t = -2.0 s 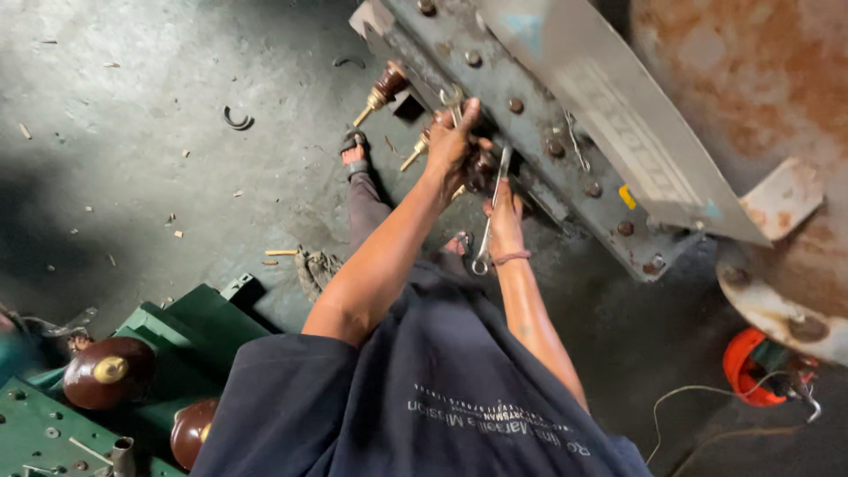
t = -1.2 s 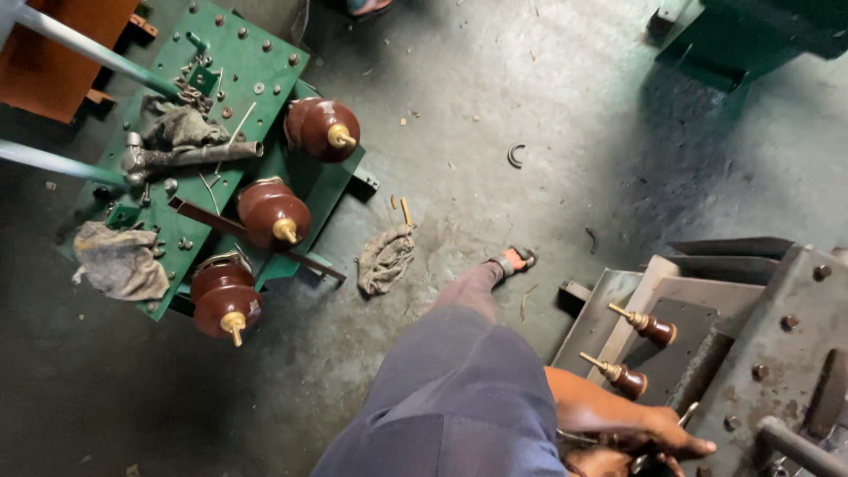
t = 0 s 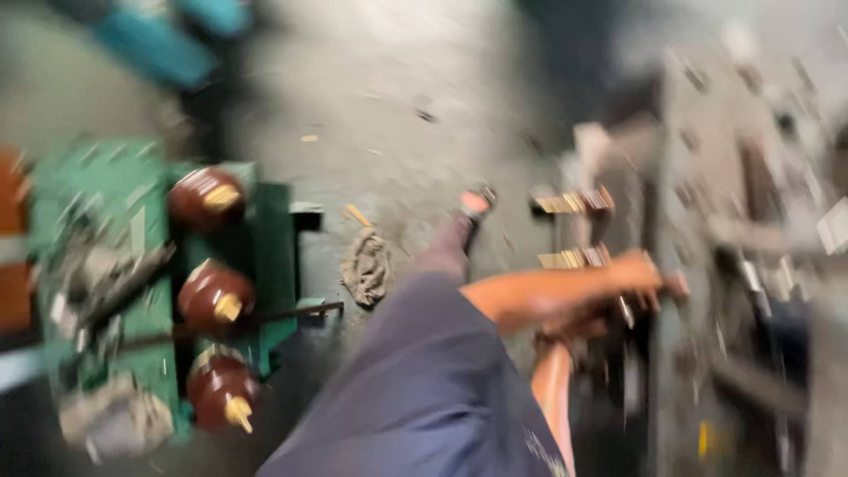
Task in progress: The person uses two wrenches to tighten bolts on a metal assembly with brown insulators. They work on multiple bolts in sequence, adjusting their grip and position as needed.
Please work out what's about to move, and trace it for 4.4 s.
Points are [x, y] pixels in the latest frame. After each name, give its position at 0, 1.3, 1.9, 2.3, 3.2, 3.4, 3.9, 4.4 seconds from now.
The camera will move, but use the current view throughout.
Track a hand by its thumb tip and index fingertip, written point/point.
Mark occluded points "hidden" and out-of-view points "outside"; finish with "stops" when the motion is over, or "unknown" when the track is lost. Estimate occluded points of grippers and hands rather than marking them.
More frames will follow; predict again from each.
open-end steel wrench: hidden [616, 338] [645, 326] [657, 354] [650, 296] [639, 315] [657, 362] [636, 330]
combination wrench with ring end: [620, 313] [617, 316] [611, 317] [610, 344] [627, 335] [625, 337] [619, 344] [652, 331]
rusty hex bolt: [677, 304] [677, 304] [684, 310] [693, 323] [697, 315] [696, 315] [700, 329] [697, 319]
left hand: [691, 288]/[679, 301] [606, 325]/[611, 316] [601, 336]/[611, 313] [597, 362]/[600, 359] [570, 378]/[590, 358] [570, 362]/[592, 349] [596, 367]/[603, 359] [589, 370]/[606, 346]
right hand: [612, 314]/[608, 317] [612, 349]/[583, 349] [651, 330]/[620, 334] [653, 356]/[641, 369] [673, 270]/[637, 289] [651, 292]/[621, 319] [654, 369]/[637, 381] [657, 317]/[626, 340]

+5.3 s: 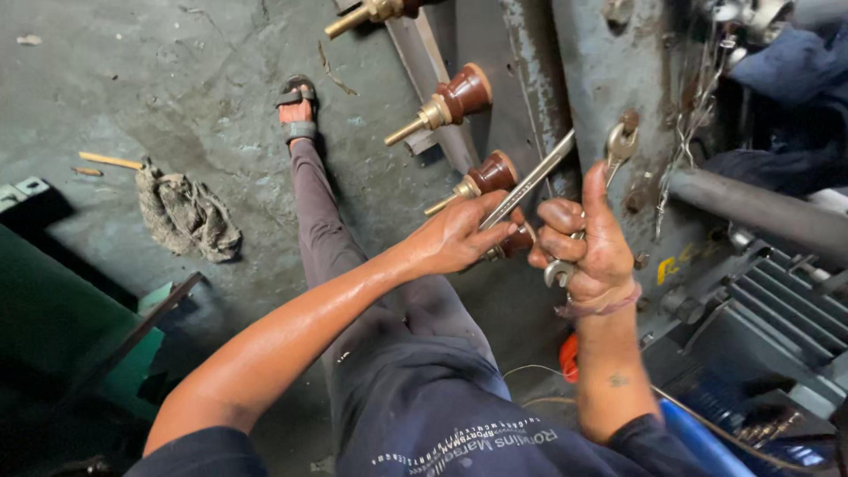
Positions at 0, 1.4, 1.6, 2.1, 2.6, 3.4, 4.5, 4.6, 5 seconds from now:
open-end steel wrench: [592, 199] [629, 245] [629, 246] [577, 178] [610, 207] [483, 262] [481, 168] [483, 164] [494, 174]
combination wrench with ring end: [527, 186] [558, 260] [558, 258] [549, 180] [570, 211] [503, 185] [466, 234] [473, 236] [453, 242]
rusty hex bolt: [629, 122] hidden hidden [633, 122] [634, 127] [647, 133] stops
left hand: [513, 230]/[515, 222] [540, 296]/[539, 286] [539, 294]/[537, 272] [523, 250]/[524, 228] [539, 273]/[552, 228] [471, 230]/[498, 235] [514, 152]/[513, 157] [514, 150]/[512, 160] [526, 161]/[517, 172]
right hand: [609, 171]/[582, 226] [616, 295]/[604, 274] [622, 287]/[605, 272] [589, 184]/[573, 213] [612, 221]/[606, 227] [508, 271]/[494, 265] [503, 207]/[480, 201] [500, 206]/[486, 191] [479, 209]/[466, 201]

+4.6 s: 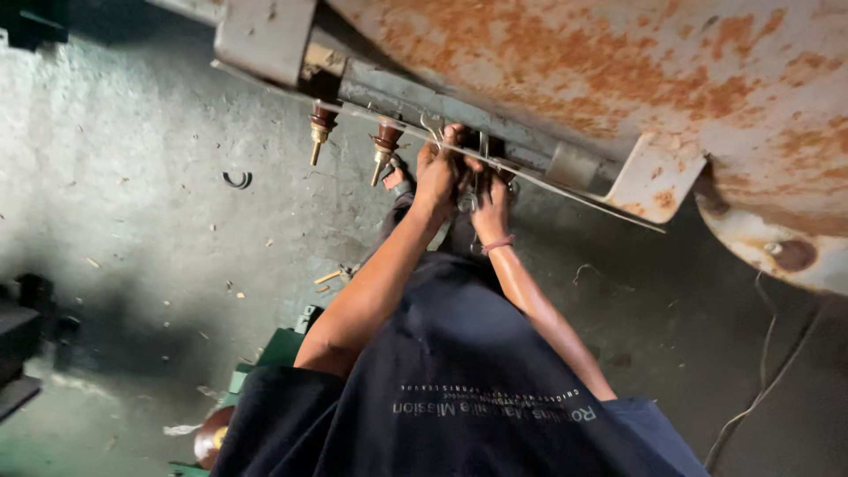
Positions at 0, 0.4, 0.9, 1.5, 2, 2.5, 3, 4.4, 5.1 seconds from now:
open-end steel wrench: [444, 148] [460, 146] [456, 141] [465, 166] [519, 163] [541, 136] [466, 160] [489, 154] [548, 141]
combination wrench with ring end: [480, 192] [474, 205] [480, 188] [463, 206] [469, 196] [475, 197] [465, 208] [462, 215] [473, 199]
left hand: [450, 126]/[465, 127] [473, 121]/[476, 130] [469, 115]/[460, 126] [450, 101]/[461, 132] [474, 97]/[486, 110] [475, 100]/[492, 118] [465, 99]/[493, 123] [466, 104]/[485, 126] [500, 105]/[488, 122]
right hand: [476, 162]/[471, 157] [472, 173]/[466, 173] [478, 167]/[491, 150] [459, 164]/[474, 156] [532, 177]/[520, 204] [568, 141]/[577, 143] [476, 173]/[466, 189] [486, 144]/[482, 142] [550, 139]/[564, 172]

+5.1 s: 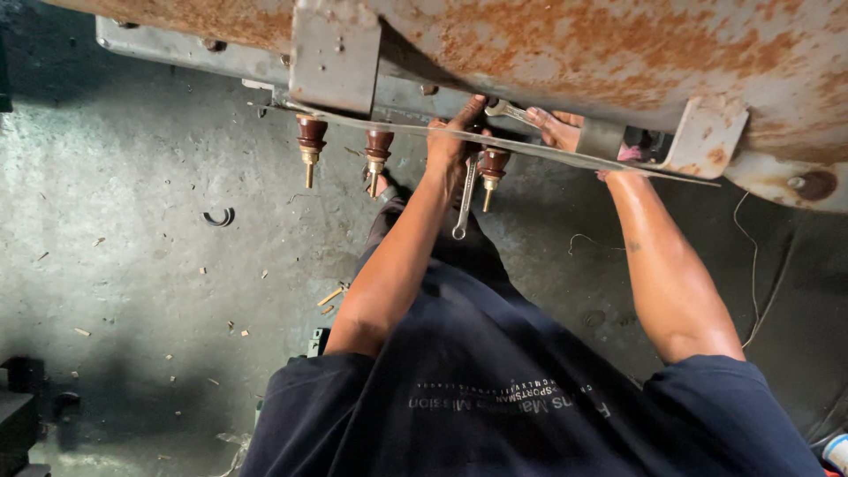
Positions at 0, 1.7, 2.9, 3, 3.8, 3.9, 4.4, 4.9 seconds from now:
open-end steel wrench: [530, 121] hidden [507, 133] [465, 140] [528, 109] [526, 109] [396, 189] [528, 111]
combination wrench with ring end: [468, 189] hidden [464, 188] [441, 205] [454, 158] [459, 160] [470, 156] [456, 190]
left hand: [478, 94]/[469, 113] [465, 80]/[468, 82] [432, 93]/[478, 119] [422, 91]/[470, 120] [451, 172]/[444, 158] [454, 175]/[448, 167] [465, 179]/[458, 163] [460, 109]/[480, 129]
right hand: [532, 118]/[550, 147] [504, 95]/[505, 77] [478, 109]/[482, 118] [460, 110]/[452, 116] [526, 100]/[529, 103] [519, 101]/[530, 113] [406, 181]/[404, 188] [531, 107]/[534, 115]

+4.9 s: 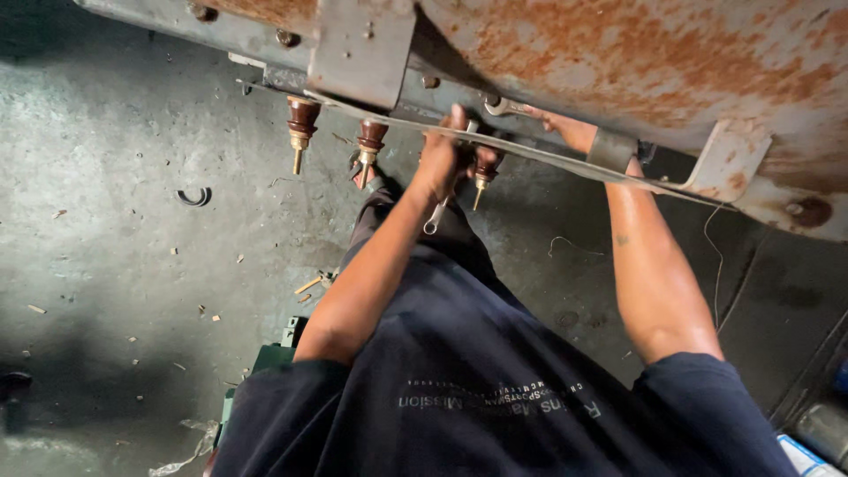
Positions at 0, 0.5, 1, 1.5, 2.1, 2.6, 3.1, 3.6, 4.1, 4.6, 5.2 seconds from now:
open-end steel wrench: [527, 113] [435, 151] [531, 124] [549, 112] [531, 117] [515, 122] [524, 113] [532, 105] [452, 156] [540, 111] [458, 129]
combination wrench with ring end: [448, 188] [438, 198] [445, 196] [452, 187] [440, 207] [447, 188] [445, 190] [447, 190] [442, 198] [446, 189] [431, 204]
left hand: [458, 105]/[477, 127] [439, 98]/[469, 131] [464, 101]/[478, 132] [470, 105]/[480, 105] [459, 98]/[481, 105] [457, 99]/[477, 106] [446, 93]/[479, 111] [449, 92]/[481, 113] [447, 97]/[478, 128] [454, 98]/[482, 110] [479, 140]/[481, 120]
right hand: [531, 109]/[532, 117] [454, 144]/[446, 159] [530, 116]/[550, 144] [535, 111]/[560, 135] [430, 159]/[428, 181] [512, 117]/[505, 127] [489, 140]/[492, 156] [526, 89]/[538, 100] [466, 146]/[465, 177] [522, 116]/[541, 132] [459, 109]/[442, 119]

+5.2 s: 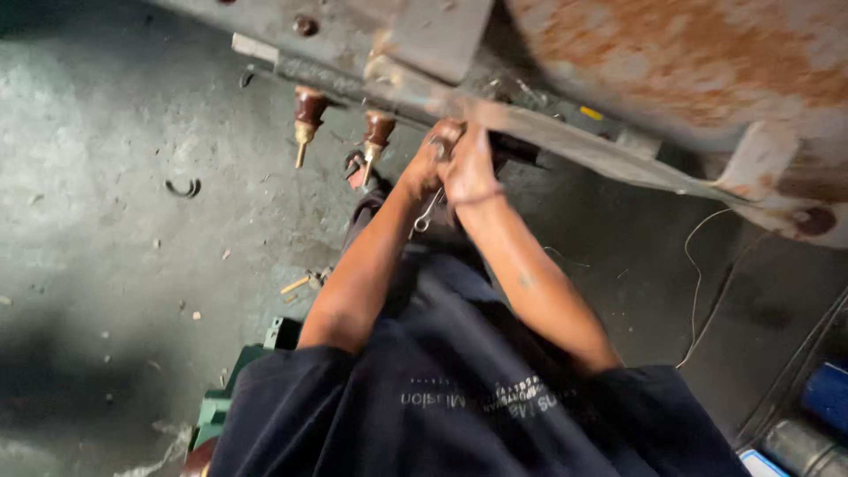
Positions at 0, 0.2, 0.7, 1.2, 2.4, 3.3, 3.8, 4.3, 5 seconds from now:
open-end steel wrench: [464, 133] [485, 129] [537, 119] [511, 169] [499, 129] [495, 140] [490, 140] [491, 144] [462, 140]
combination wrench with ring end: [433, 205] [440, 196] [461, 158] [468, 162] [454, 138] [456, 146] [456, 148] [467, 152] [448, 154]
rusty hex bolt: [501, 103] [501, 103] [503, 103] hidden [495, 81] [496, 90] [496, 89] [503, 96] [494, 87]
left hand: [485, 145]/[486, 126] [462, 108]/[484, 114] [454, 176]/[447, 163] [467, 182]/[469, 166] [451, 165]/[457, 177] [452, 176]/[456, 182] [451, 178]/[460, 172] [459, 189]/[461, 166] [440, 186]/[443, 174]
right hand: [466, 113]/[449, 123] [496, 143]/[492, 171] [533, 126]/[541, 103] [491, 139]/[491, 146] [500, 137]/[504, 156] [487, 144]/[496, 170] [480, 141]/[486, 174] [467, 102]/[470, 141] [450, 142]/[448, 154]

